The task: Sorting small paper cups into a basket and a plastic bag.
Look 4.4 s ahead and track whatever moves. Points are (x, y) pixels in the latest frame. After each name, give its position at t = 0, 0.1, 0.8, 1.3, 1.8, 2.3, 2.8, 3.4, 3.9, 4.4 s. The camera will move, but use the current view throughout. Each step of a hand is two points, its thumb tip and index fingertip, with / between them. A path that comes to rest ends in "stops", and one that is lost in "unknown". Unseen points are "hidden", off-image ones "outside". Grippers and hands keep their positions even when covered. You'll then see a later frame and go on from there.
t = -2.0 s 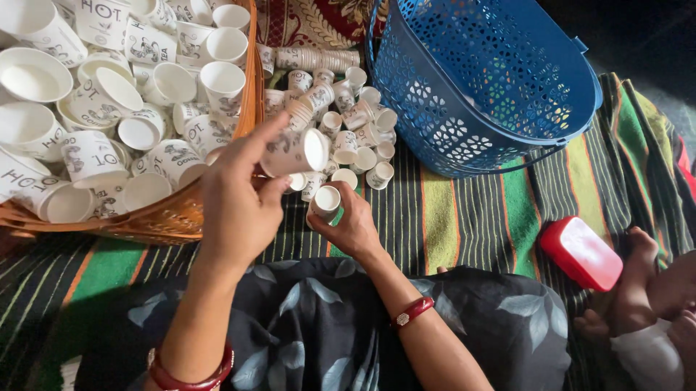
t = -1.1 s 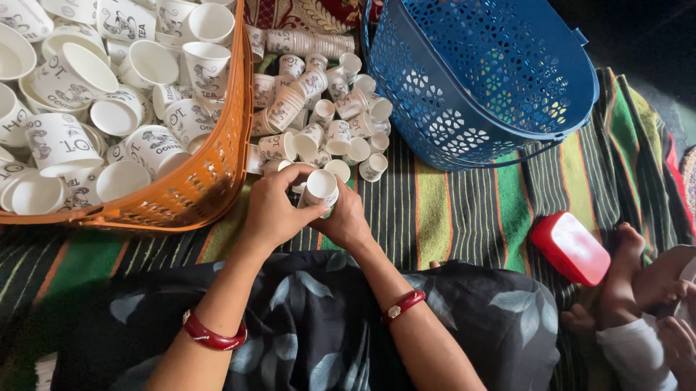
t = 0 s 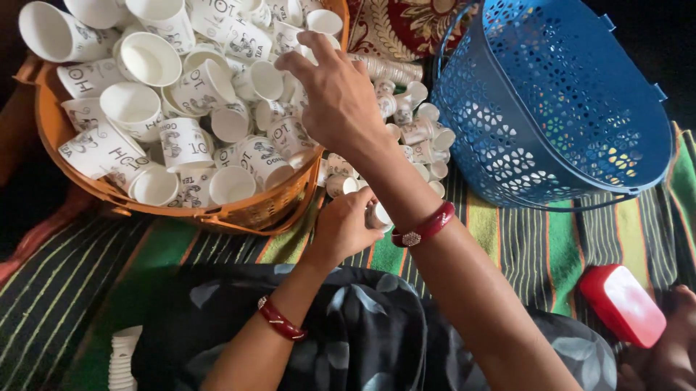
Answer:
white printed paper cup: hidden hidden (294, 91) (368, 129) (396, 212) (396, 209) (391, 211) (391, 213) hidden hidden
left hand: (383, 230)/(376, 200) (384, 229)/(376, 199) (386, 227)/(373, 205) (382, 234)/(375, 202) (381, 235)/(378, 205) (383, 232)/(375, 203) (384, 231)/(377, 203) (389, 227)/(383, 196) (389, 223)/(385, 198) (386, 215)/(379, 205)
right hand: (307, 102)/(284, 59) (309, 102)/(278, 66) (310, 86)/(297, 80) (344, 150)/(362, 99) (380, 229)/(399, 190) (380, 224)/(400, 189) (374, 226)/(394, 196) (374, 225)/(395, 197) (260, 161)/(278, 111) (205, 152)/(195, 97)

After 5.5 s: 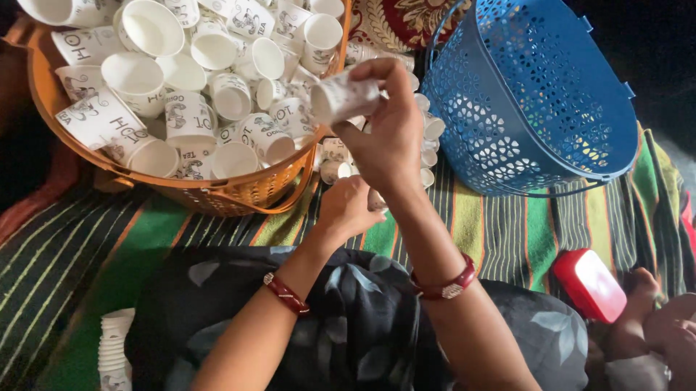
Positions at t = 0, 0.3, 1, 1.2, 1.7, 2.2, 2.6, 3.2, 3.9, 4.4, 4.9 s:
white printed paper cup: (345, 98) (419, 151) (396, 193) (393, 193) (383, 195) (379, 194) hidden hidden hidden hidden hidden
white printed paper cup: (265, 138) (265, 138) (265, 138) (265, 138) (265, 138) (265, 138) (265, 138) (265, 138) (265, 138) (237, 130) (305, 110)
left hand: (385, 210)/(375, 187) (383, 217)/(374, 185) (385, 218)/(378, 188) (387, 219)/(379, 188) (384, 215)/(377, 188) (375, 205)/(372, 175) (224, 129)/(240, 108) (239, 162)/(278, 116) (242, 162)/(269, 125) (246, 157)/(248, 112) (328, 140)/(305, 81)
right hand: (331, 125)/(350, 82) (397, 168)/(430, 130) (389, 210)/(407, 184) (385, 208)/(403, 184) (378, 209)/(393, 182) (369, 211)/(386, 186) (365, 212)/(382, 186) stops

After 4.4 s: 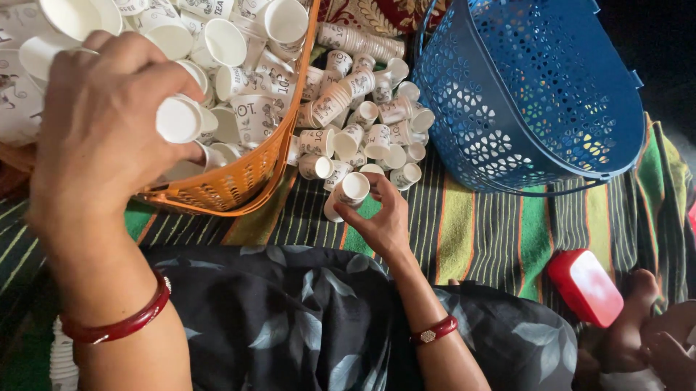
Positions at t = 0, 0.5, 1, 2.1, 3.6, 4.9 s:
stack of white paper cups: (345, 198) (345, 199) (355, 193) (359, 194) (358, 202) (361, 197)
white printed paper cup: (183, 118) (244, 95) (371, 173) (361, 188) hidden hidden
white printed paper cup: (190, 163) (190, 163) (190, 163) (190, 163) (373, 143) (365, 190)
left hand: (198, 149)/(194, 98) (279, 131)/(236, 61) (380, 198)/(383, 149) (374, 200)/(376, 163) (348, 147)/(336, 147) (232, 112)/(211, 96)
right hand: (338, 206)/(357, 178) (336, 207)/(357, 179) (340, 210)/(357, 179) (338, 205)/(352, 181) (354, 217)/(371, 172) (342, 205)/(374, 176)

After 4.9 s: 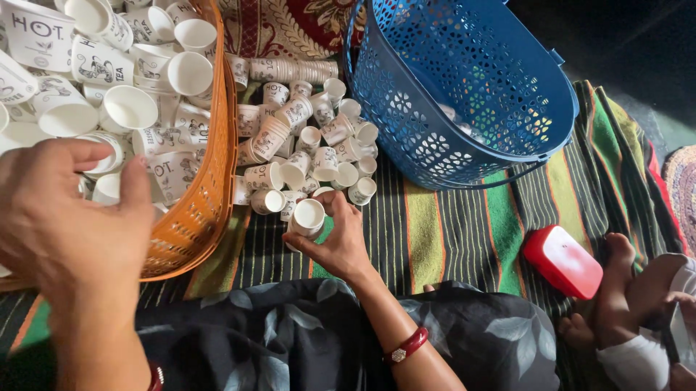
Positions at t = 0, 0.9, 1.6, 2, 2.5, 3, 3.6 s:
white printed paper cup: (110, 190) (126, 191) (89, 156) (283, 174) (305, 196) (305, 203) (304, 214)
left hand: (134, 174)/(104, 164) (141, 204)/(116, 186) (121, 193)/(94, 197) (289, 189)/(234, 147) (319, 206)/(297, 165) (319, 212)/(304, 180) (315, 225)/(306, 192)

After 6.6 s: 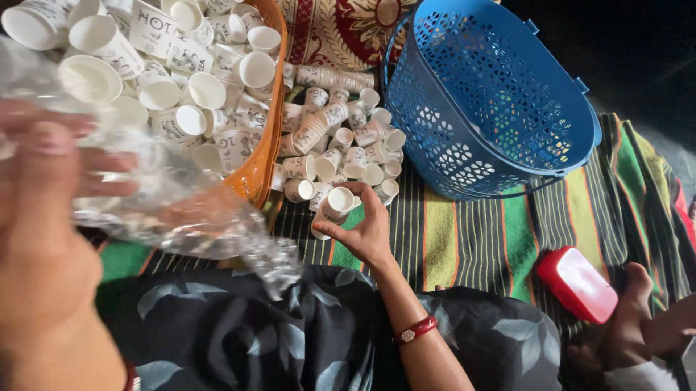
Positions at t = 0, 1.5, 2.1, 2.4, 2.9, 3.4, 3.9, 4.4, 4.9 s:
stack of white paper cups: (332, 213) (353, 209) stops
long clear plastic bag: (152, 190) (281, 163) (280, 150) (281, 159) (294, 160) (288, 163) (276, 180) (524, 206) (460, 234)
left hand: (25, 134)/(47, 127) (201, 129)/(171, 132) (194, 128)/(163, 135) (207, 140)/(171, 142) (205, 130)/(193, 140) (193, 147)/(179, 150) (194, 162)/(181, 162) (323, 165)/(333, 169) (332, 173)/(334, 180)
right hand: (316, 224)/(343, 189) (453, 165)/(424, 161) (429, 175)/(425, 172) (430, 181)/(434, 172) (418, 177)/(417, 171) (416, 175)/(414, 174) (387, 185)/(392, 163) (376, 181)/(353, 167) (387, 180)/(369, 171)

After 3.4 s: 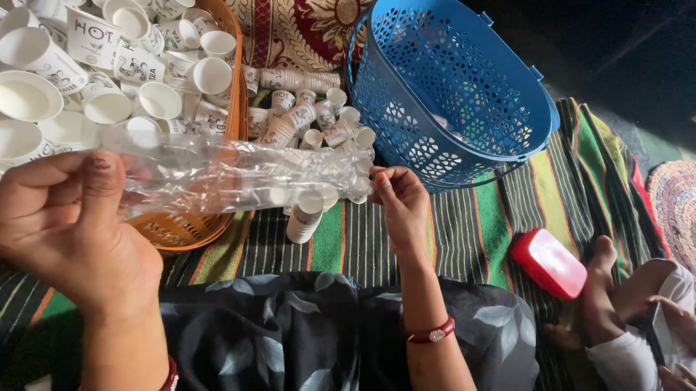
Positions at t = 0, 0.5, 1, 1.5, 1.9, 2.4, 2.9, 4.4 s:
long clear plastic bag: (237, 176) (221, 196) (479, 201) (424, 232) (399, 230) (410, 243) (397, 239) (377, 224)
left hand: (119, 170)/(104, 174) (112, 188)/(99, 189) (275, 175)/(289, 177) (290, 182)/(293, 188) (292, 182)/(302, 193) (298, 187)/(301, 191) (291, 190)/(294, 192) (287, 198)/(284, 207)
right hand: (377, 176)/(376, 175) (347, 189)/(351, 167) (331, 188)/(308, 174) (347, 184)/(329, 176) (358, 189)/(340, 182) (340, 195)/(321, 192) (331, 203)/(324, 183) (324, 199)/(321, 194)

